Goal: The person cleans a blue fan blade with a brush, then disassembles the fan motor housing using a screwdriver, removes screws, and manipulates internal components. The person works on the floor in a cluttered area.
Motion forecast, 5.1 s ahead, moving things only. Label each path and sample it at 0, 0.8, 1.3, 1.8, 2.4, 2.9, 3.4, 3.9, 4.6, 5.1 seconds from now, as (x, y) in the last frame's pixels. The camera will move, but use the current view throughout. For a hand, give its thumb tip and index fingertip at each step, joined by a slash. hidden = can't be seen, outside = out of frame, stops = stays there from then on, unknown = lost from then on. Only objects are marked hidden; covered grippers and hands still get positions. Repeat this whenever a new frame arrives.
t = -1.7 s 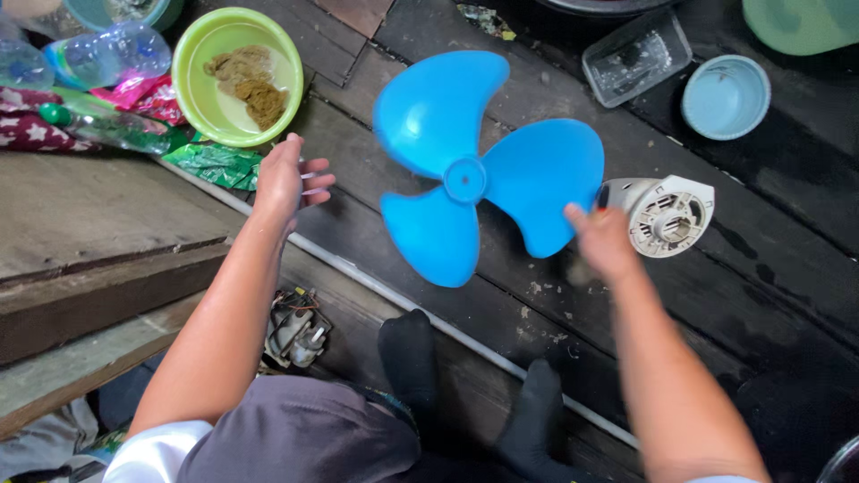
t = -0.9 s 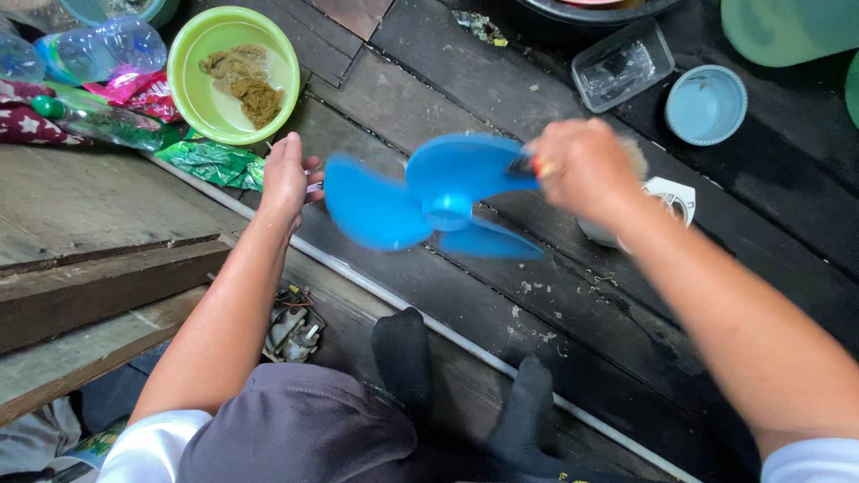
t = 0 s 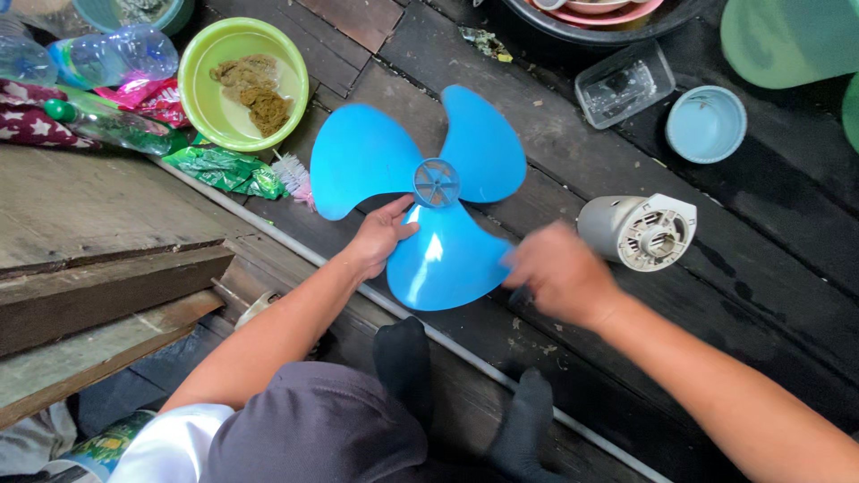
blue three-blade fan propeller: (436, 182) (462, 235) (442, 184) (466, 196) (465, 208) (444, 224) (445, 230) (451, 224) (441, 226) (443, 233)
wooden-handled paintbrush: (530, 279) (559, 135) (462, 229) (527, 212) (499, 212) (493, 200) (475, 221) (486, 212) (460, 220) (481, 217)
left hand: (418, 227)/(418, 198) (415, 255)/(432, 230) (414, 222)/(422, 192) (432, 231)/(445, 200) (435, 242)/(442, 213) (415, 255)/(423, 229) (418, 257)/(425, 228) (422, 256)/(433, 231) (415, 256)/(426, 228) (415, 258)/(426, 229)
right hand: (518, 273)/(512, 259) (548, 143)/(547, 128) (462, 232)/(462, 220) (532, 182)/(513, 192) (487, 209)/(487, 205) (489, 200)/(490, 197) (468, 211)/(466, 219) (485, 199)/(481, 202) (462, 217)/(464, 210) (476, 211)/(476, 209)

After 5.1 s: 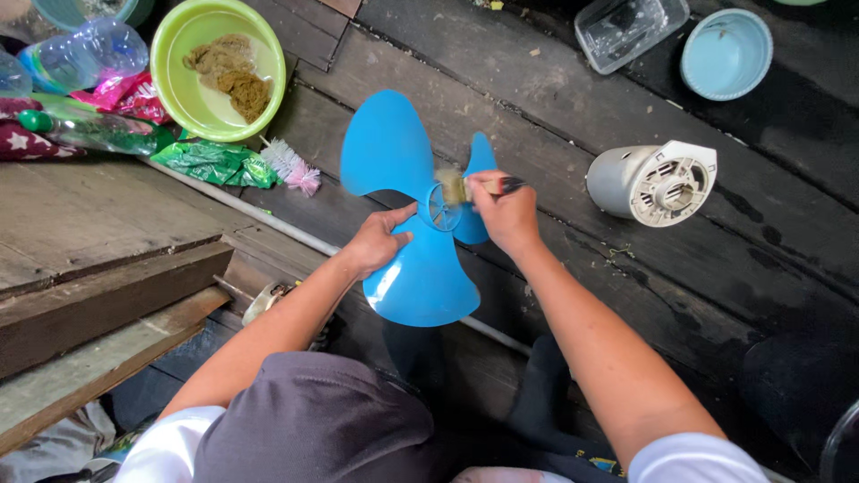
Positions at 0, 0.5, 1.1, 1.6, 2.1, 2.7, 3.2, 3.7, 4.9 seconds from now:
blue three-blade fan propeller: (442, 207) (436, 198) (443, 187) (433, 177) (401, 152) (522, 127) (834, 68) (782, 227) (725, 262)
wooden-handled paintbrush: (479, 186) (477, 179) (485, 171) (478, 181) (497, 237) (624, 167) outside (718, 331) (600, 173)
left hand: (414, 236)/(424, 205) (406, 229)/(413, 196) (412, 224)/(420, 192) (402, 217)/(405, 182) (389, 153)/(387, 148) (372, 140)/(379, 133) (391, 130)/(393, 124) (583, 170)/(578, 150) (529, 104)/(544, 137)
right hand: (473, 181)/(473, 178) (470, 169)/(467, 171) (469, 168)/(472, 160) (473, 180)/(474, 168) (477, 233)/(469, 202) (605, 162)/(614, 174) outside (752, 312)/(741, 308) (618, 155)/(588, 163)

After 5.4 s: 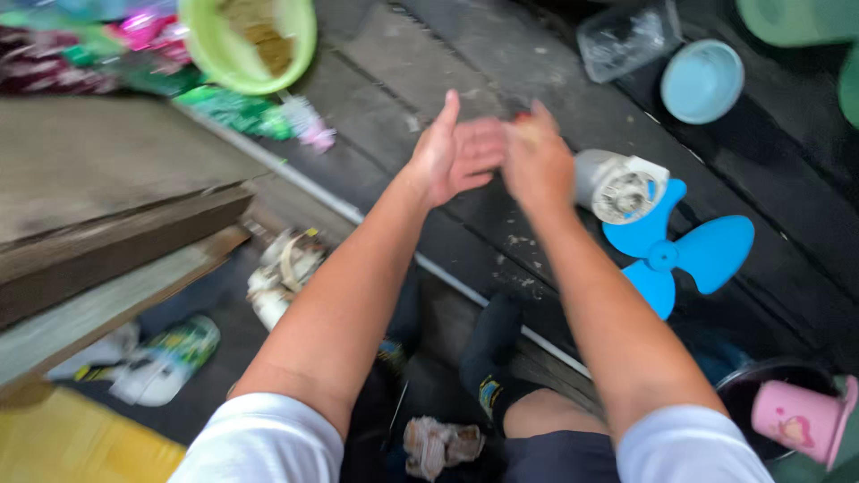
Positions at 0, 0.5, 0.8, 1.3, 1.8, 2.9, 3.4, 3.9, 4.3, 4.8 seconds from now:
wooden-handled paintbrush: (523, 131) (580, 256) (537, 272) (488, 299) (410, 321) outside outside (477, 404) (488, 405) (483, 417)
cream fan stand with motor and cord: (279, 288) (279, 288) (279, 288) (279, 288) (279, 288) (279, 288) (279, 288) (279, 288) (285, 333) (281, 340)
left hand: (449, 97)/(498, 129) (230, 248)/(263, 252) (243, 324)/(247, 319) (234, 345)/(228, 335) (239, 343)/(239, 329) (264, 430)/(263, 417) (280, 392)/(275, 376) (263, 289)/(249, 288) (278, 286)/(272, 294) (289, 300)/(279, 284)
right hand: (511, 131)/(537, 106) (564, 257)/(575, 248) (522, 280)/(534, 272) (470, 299)/(484, 292) (391, 321)/(405, 319) outside outside (468, 417)/(482, 416) (470, 413)/(485, 420) (398, 429)/(408, 430)

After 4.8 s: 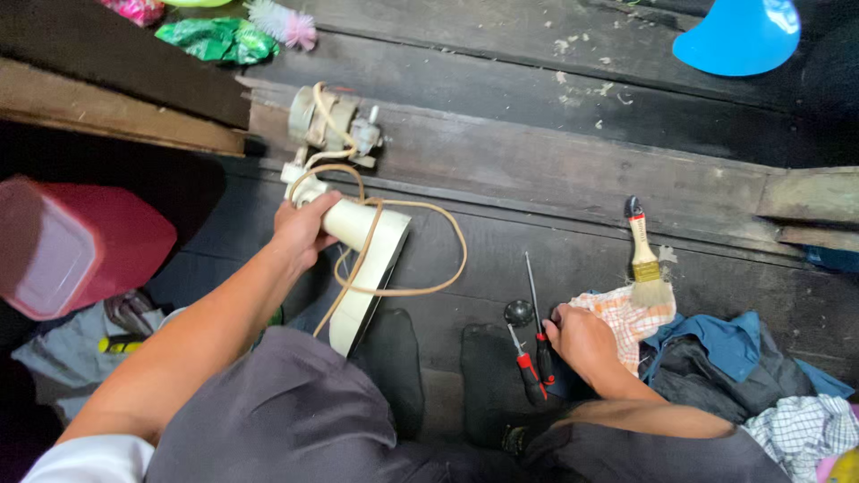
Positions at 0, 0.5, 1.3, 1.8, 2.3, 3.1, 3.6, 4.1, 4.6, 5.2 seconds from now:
cream fan stand with motor and cord: (342, 217) (337, 205) (392, 164) (359, 241) (318, 338) (408, 307) (370, 294) (360, 307) (351, 297) (436, 305)
long red-and-black screwdriver: (538, 326) (537, 327) (703, 158) outside outside (619, 301) (537, 336) (522, 332) (503, 353) (627, 412)
left hand: (335, 194)/(318, 192) (348, 169)/(316, 150) (444, 116)/(418, 105) unknown
right hand: (544, 323)/(557, 322) (535, 339)/(546, 335) (686, 104)/(686, 129) (796, 251)/(757, 262) outside/(721, 440) (619, 253)/(620, 270) (530, 281)/(520, 288) (516, 281)/(506, 284) (508, 282)/(492, 286) (610, 282)/(596, 294)

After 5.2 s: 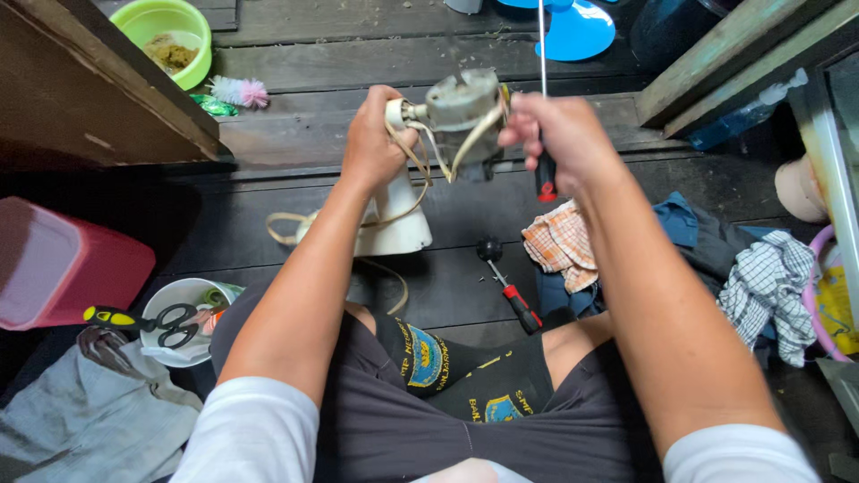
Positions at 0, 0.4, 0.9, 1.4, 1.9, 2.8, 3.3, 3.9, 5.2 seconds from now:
cream fan stand with motor and cord: (400, 168) (414, 174) (403, 203) (420, 200) (408, 180) (325, 119) (361, 197) stops
long red-and-black screwdriver: (544, 107) (550, 57) (519, 165) (501, 219) stops
left hand: (414, 125)/(398, 96) (400, 102)/(394, 95) (366, 149)/(376, 146) (371, 162)/(359, 163) (367, 147)/(341, 141) (339, 96)/(325, 55) (419, 191)/(423, 164) (403, 191)/(407, 160) (399, 191)/(402, 160)
right hand: (519, 97)/(517, 120) (512, 29)/(513, 39) (523, 182)/(522, 173) (507, 167)/(503, 173) (446, 193)/(454, 146) (371, 244)/(366, 238) (487, 162)/(488, 147) (477, 140)/(480, 134) (460, 124)/(495, 130)

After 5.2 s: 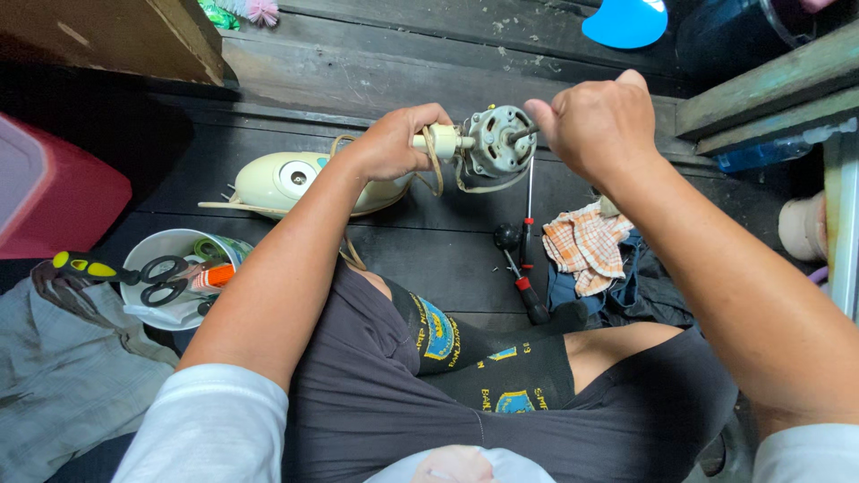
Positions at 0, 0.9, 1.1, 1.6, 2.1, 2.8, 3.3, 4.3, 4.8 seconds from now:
cream fan stand with motor and cord: (387, 164) (386, 161) (385, 161) (385, 159) (386, 160) (385, 161) (448, 147) (492, 119) (449, 156)
left hand: (436, 168)/(447, 134) (437, 172)/(449, 140) (438, 171)/(448, 137) (436, 168)/(447, 135) (437, 168)/(449, 136) (436, 167)/(447, 135) (471, 110)/(473, 74) (498, 33)/outside (516, 258)/(493, 247)
right hand: (527, 108)/(563, 122) (533, 135)/(558, 126) (527, 122)/(570, 131) (555, 120)/(553, 115) (536, 127)/(566, 127) (531, 121)/(560, 118) (602, 108)/(576, 89) (605, 31)/(593, 58) (543, 122)/(535, 145)

